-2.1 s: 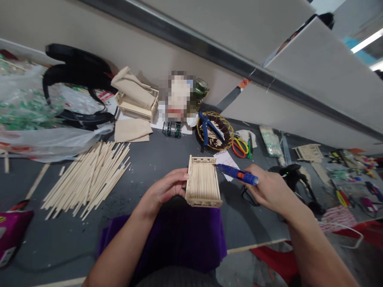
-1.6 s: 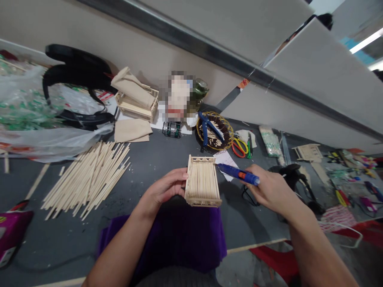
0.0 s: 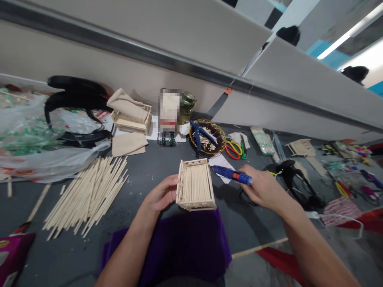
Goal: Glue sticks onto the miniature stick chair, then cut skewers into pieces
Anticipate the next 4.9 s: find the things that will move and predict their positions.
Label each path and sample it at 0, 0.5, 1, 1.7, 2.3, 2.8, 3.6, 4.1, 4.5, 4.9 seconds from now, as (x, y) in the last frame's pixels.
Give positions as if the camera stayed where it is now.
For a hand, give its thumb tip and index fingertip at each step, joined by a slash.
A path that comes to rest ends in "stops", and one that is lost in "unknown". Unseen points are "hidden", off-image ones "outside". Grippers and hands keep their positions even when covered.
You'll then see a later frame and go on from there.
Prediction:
miniature wooden stick chair: (196, 185) (190, 178) (185, 172) (182, 169) (180, 168) (168, 162) stops
blue hot glue gun: (235, 175) (255, 167) (247, 177) (245, 178) (240, 178) stops
left hand: (180, 181)/(190, 178) (171, 174)/(179, 173) (169, 167)/(172, 168) (171, 156)/(168, 156) (179, 184)/(150, 163) (153, 176)/(144, 164) (143, 186)/(139, 173) (148, 185)/(141, 172) (150, 184)/(148, 176) (151, 184)/(155, 179)
right hand: (240, 180)/(238, 179) (263, 177)/(251, 179) (253, 176)/(250, 176) (253, 198)/(249, 191) (245, 208)/(240, 197) (208, 202)/(200, 195) (192, 194)/(197, 202) (198, 189)/(195, 189) (199, 187)/(196, 183) (184, 173)/(183, 165)

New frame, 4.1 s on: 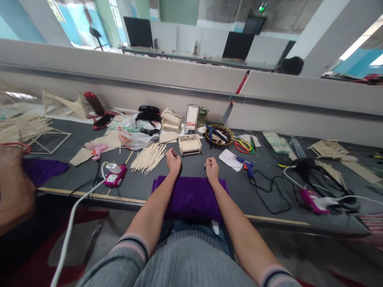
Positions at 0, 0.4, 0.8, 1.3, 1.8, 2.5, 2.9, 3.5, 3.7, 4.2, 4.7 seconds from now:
miniature wooden stick chair: (190, 145) (190, 145) (189, 145) (190, 144) (189, 143) (191, 141) (191, 142) (192, 141) (192, 141) (194, 138) (195, 138)
left hand: (177, 156)/(174, 148) (178, 157)/(177, 151) (178, 158)/(181, 155) (180, 157)/(181, 156) (180, 152)/(181, 151) (181, 148)/(181, 149) (181, 150)/(180, 151) (182, 150)/(182, 152) (182, 149)/(182, 150) (189, 146)/(190, 147) (191, 147)/(192, 147)
right hand: (208, 160)/(207, 162) (209, 160)/(208, 160) (200, 154)/(200, 150) (199, 155)/(198, 152) (198, 151)/(198, 151) (200, 148)/(200, 149) (200, 150)/(200, 152) (200, 152)/(200, 152) (201, 150)/(201, 151) stops

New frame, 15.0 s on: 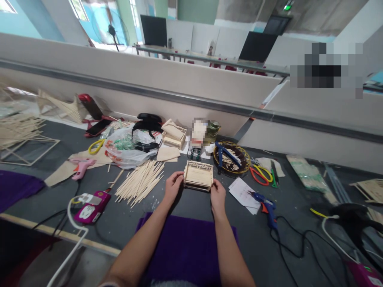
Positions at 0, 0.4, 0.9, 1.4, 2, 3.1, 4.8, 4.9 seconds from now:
right hand: (212, 184)/(209, 179) (212, 183)/(210, 178) (212, 181)/(210, 178) (217, 181)/(215, 177) (208, 196)/(201, 184) (367, 255)/(370, 237) unknown

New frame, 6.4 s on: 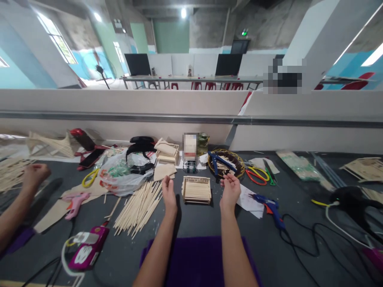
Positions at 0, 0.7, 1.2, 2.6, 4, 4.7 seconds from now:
left hand: (171, 179)/(168, 175) (178, 175)/(178, 172) (181, 179)/(182, 178) (184, 180)/(188, 182) (187, 181)/(188, 179) (189, 184)/(192, 179)
right hand: (225, 177)/(228, 175) (220, 173)/(219, 173) (219, 174)/(216, 176) (219, 175)/(215, 180) (201, 171)/(200, 172) (184, 162)/(192, 175)

